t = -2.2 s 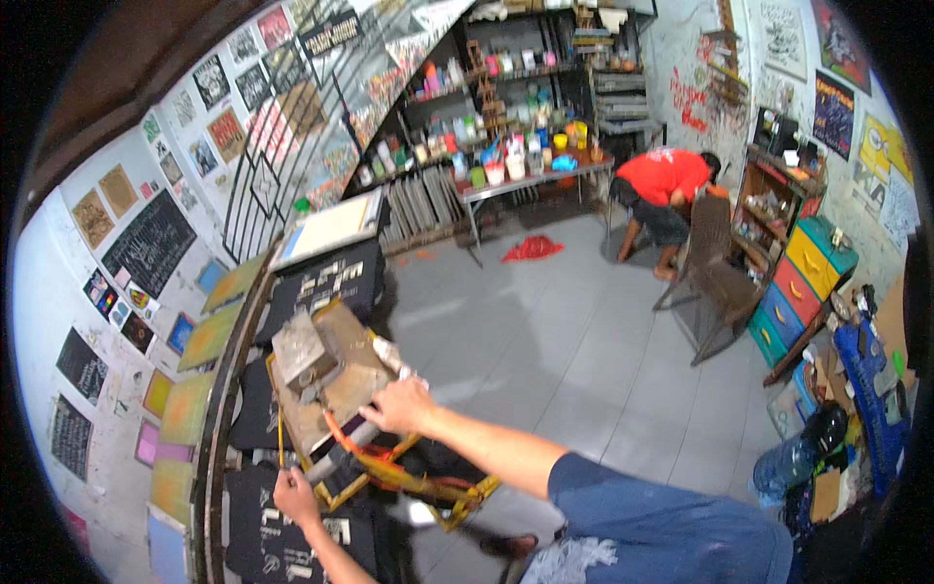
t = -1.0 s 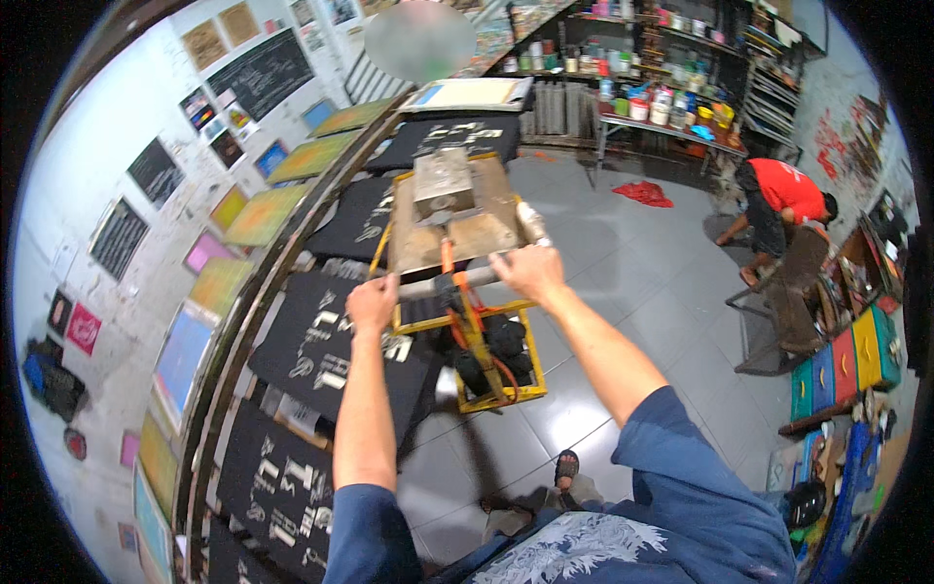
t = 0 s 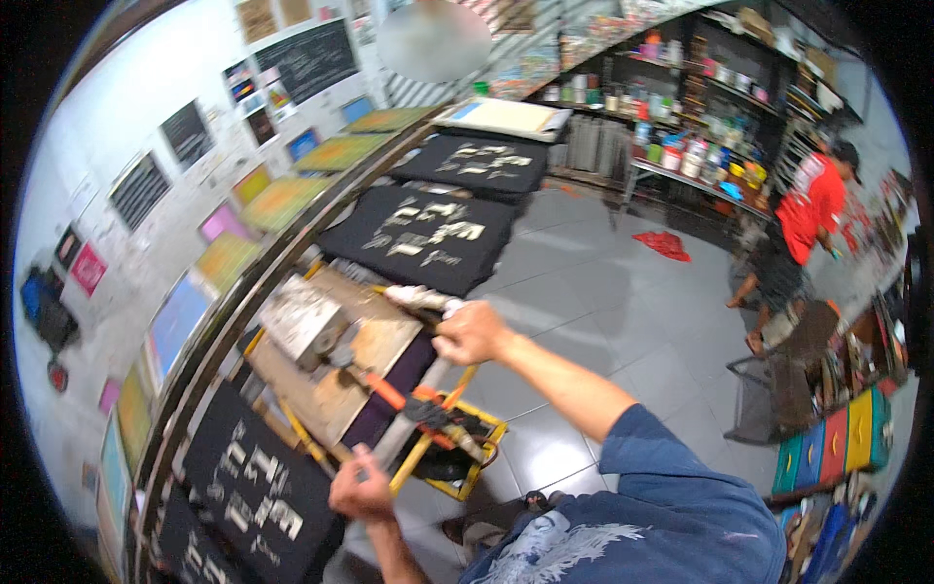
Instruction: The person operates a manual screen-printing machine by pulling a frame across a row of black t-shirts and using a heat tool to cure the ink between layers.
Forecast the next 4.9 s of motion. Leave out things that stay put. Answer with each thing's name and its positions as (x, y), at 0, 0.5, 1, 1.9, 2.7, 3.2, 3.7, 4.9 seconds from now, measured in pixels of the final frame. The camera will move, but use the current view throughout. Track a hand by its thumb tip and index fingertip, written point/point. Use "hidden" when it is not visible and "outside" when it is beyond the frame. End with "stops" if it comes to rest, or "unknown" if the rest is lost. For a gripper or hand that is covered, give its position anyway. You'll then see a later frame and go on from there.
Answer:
yellow-framed gas flash dryer: (362, 380) (348, 349) (353, 353) (359, 340) (351, 351) (325, 399) (303, 410) (284, 386)
left hand: (358, 447)/(363, 464) (335, 422)/(336, 439) (332, 429)/(334, 444) (351, 409)/(358, 423) (339, 433)/(343, 446) (295, 486)/(296, 493) (272, 480)/(269, 486) (252, 440)/(251, 448)
right hand: (439, 343)/(457, 339) (415, 319)/(426, 314) (418, 318)/(429, 319) (430, 294)/(439, 294) (426, 315)/(439, 316) (399, 403)/(423, 399) (379, 423)/(402, 423) (359, 389)/(378, 396)

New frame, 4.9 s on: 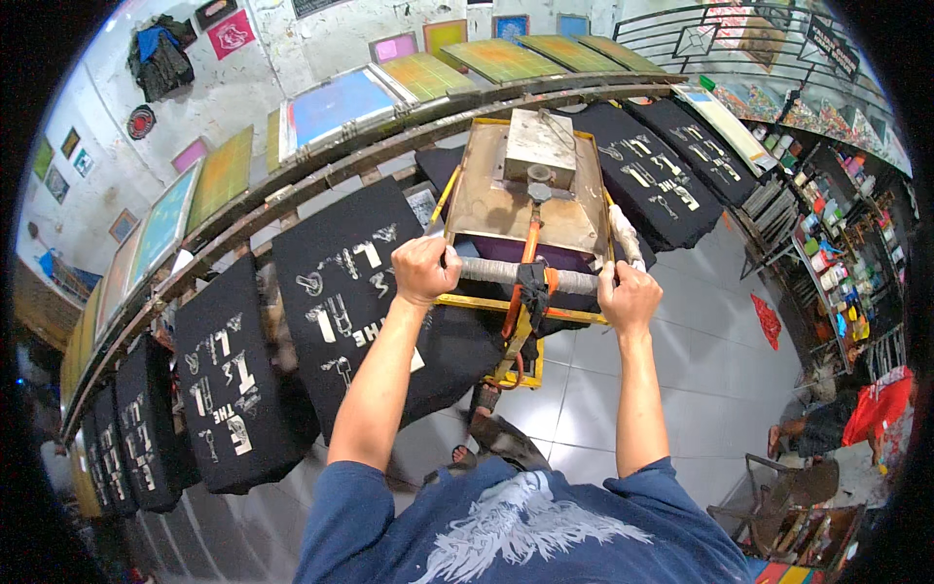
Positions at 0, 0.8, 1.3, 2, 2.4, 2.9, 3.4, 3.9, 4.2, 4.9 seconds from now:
yellow-framed gas flash dryer: (536, 219) (533, 215) (516, 195) (512, 196) (511, 196) (511, 197) (505, 198) (511, 200) stops
left hand: (450, 248)/(438, 257) (445, 232)/(434, 244) (421, 220)/(412, 226) (414, 212)/(409, 220) stops
right hand: (607, 268)/(615, 283) (601, 263)/(608, 279) (572, 258)/(583, 280) (563, 255)/(574, 274) (562, 255)/(573, 275) (560, 255)/(571, 275) (534, 221)/(546, 198) (518, 184)/(521, 181) (521, 181)/(523, 179) (546, 235)/(559, 252)

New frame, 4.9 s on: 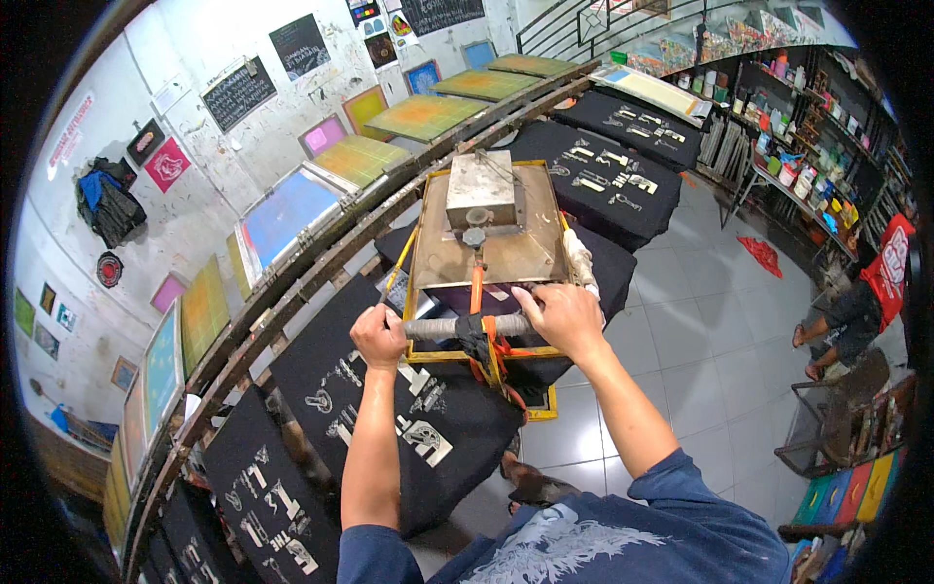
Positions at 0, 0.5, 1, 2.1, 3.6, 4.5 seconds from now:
left hand: (390, 309)/(386, 320) (421, 306)/(404, 322) (412, 308)/(404, 321) (431, 293)/(418, 304) (403, 310)/(399, 317) (411, 306)/(404, 314)
right hand: (519, 289)/(538, 299) (513, 292)/(533, 301) (518, 289)/(539, 298) (532, 265)/(553, 269) (496, 329)/(531, 312) (500, 324)/(535, 310)

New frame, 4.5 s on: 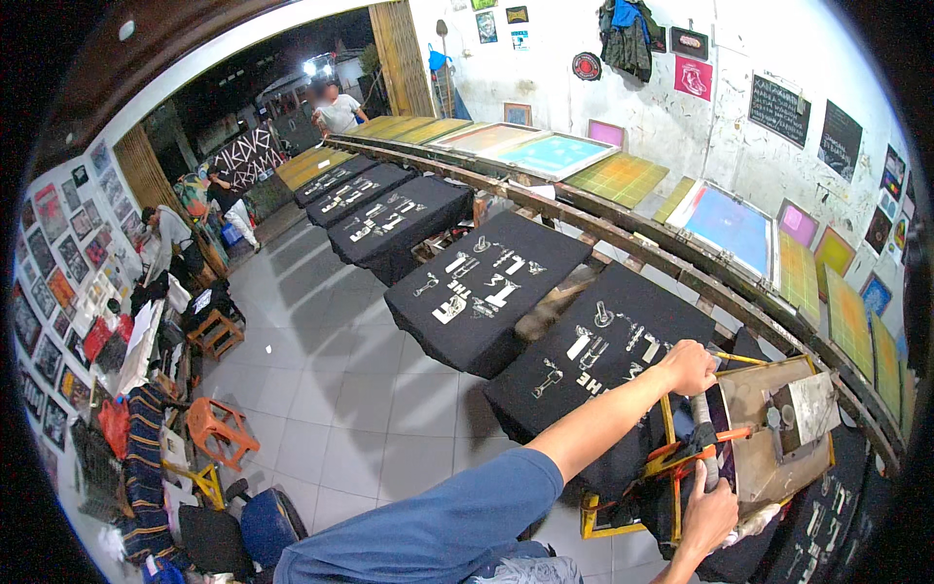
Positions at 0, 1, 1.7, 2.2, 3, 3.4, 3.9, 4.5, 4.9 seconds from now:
yellow-framed gas flash dryer: (756, 426) (754, 427) (745, 436) (717, 460) (737, 474) (741, 476) (745, 476) (749, 482) (752, 485)
left hand: (707, 380)/(699, 377) (708, 376)/(699, 375) (691, 386)/(680, 387) (648, 452)/(636, 449) (671, 541)/(665, 511) (678, 551)/(664, 519) (682, 554)/(667, 527) (681, 516)/(651, 509) (662, 476)/(640, 492)
right hand: (705, 464)/(715, 494) (703, 462)/(715, 489) (686, 483)/(701, 508) (693, 532)/(702, 552) (769, 541)/(763, 553) (781, 536)/(779, 540) (775, 557)/(767, 564) (759, 556)/(752, 571) (748, 553)/(748, 566)

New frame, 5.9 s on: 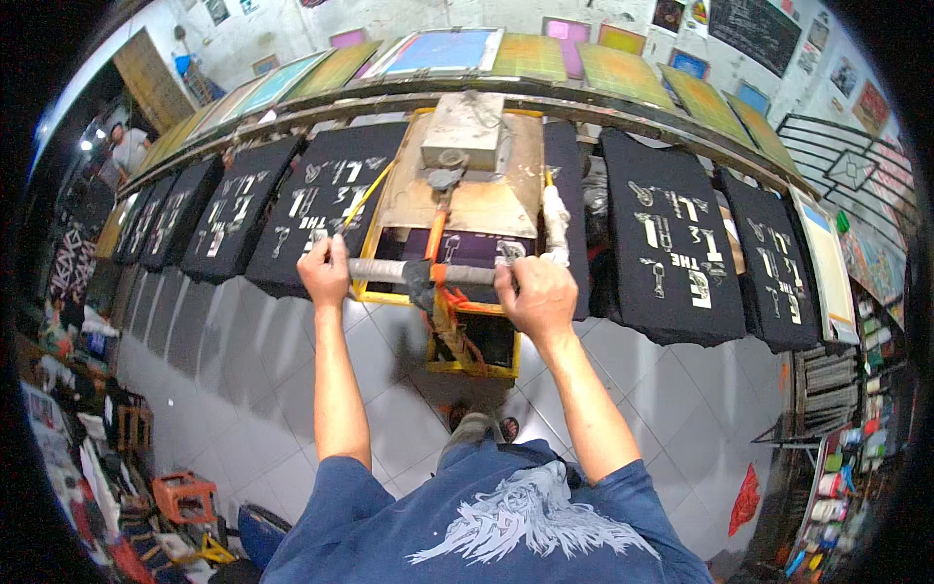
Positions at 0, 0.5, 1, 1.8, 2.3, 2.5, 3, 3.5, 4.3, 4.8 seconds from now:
yellow-framed gas flash dryer: (444, 204) (452, 202) (447, 204) (428, 238) (453, 315) (494, 317) (545, 304) (545, 312) stops
left hand: (337, 236)/(340, 254) (331, 235)/(336, 255) (332, 237)/(337, 257) (333, 276)/(331, 296) (352, 323)/(340, 340) (399, 365)/(388, 377) (469, 371)/(455, 388) (446, 360)/(433, 381) (430, 356)/(421, 376) (428, 356)/(421, 373)
right hand: (500, 267)/(519, 280) (493, 272)/(513, 282) (496, 271)/(514, 283) (515, 306)/(524, 326) (520, 438)/(520, 458) (594, 435)/(598, 447) (657, 386)/(657, 400) (635, 384)/(640, 398) (628, 385)/(634, 401) (626, 385)/(632, 402)

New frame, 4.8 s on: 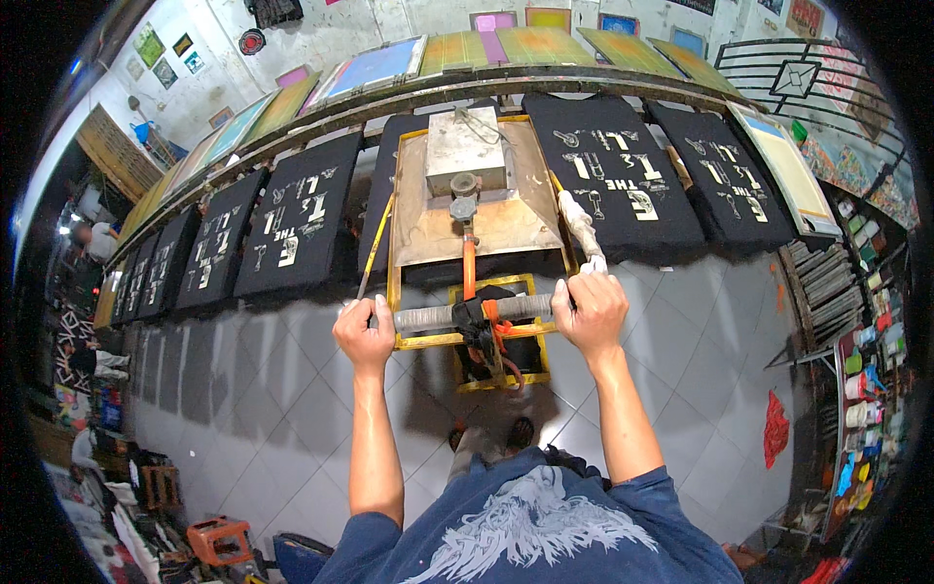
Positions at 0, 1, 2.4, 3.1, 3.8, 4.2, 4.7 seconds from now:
left hand: (379, 298)/(377, 316) (375, 296)/(373, 315) (373, 311)/(370, 332) (373, 308)/(371, 330) (384, 305)/(381, 325) (390, 307)/(385, 326) (406, 298)/(400, 316)
right hand: (562, 284)/(574, 299) (560, 283)/(572, 298) (630, 224)/(654, 216) (637, 223)/(660, 218) (645, 218)/(664, 213) (557, 275)/(567, 269) (570, 258)/(595, 286)

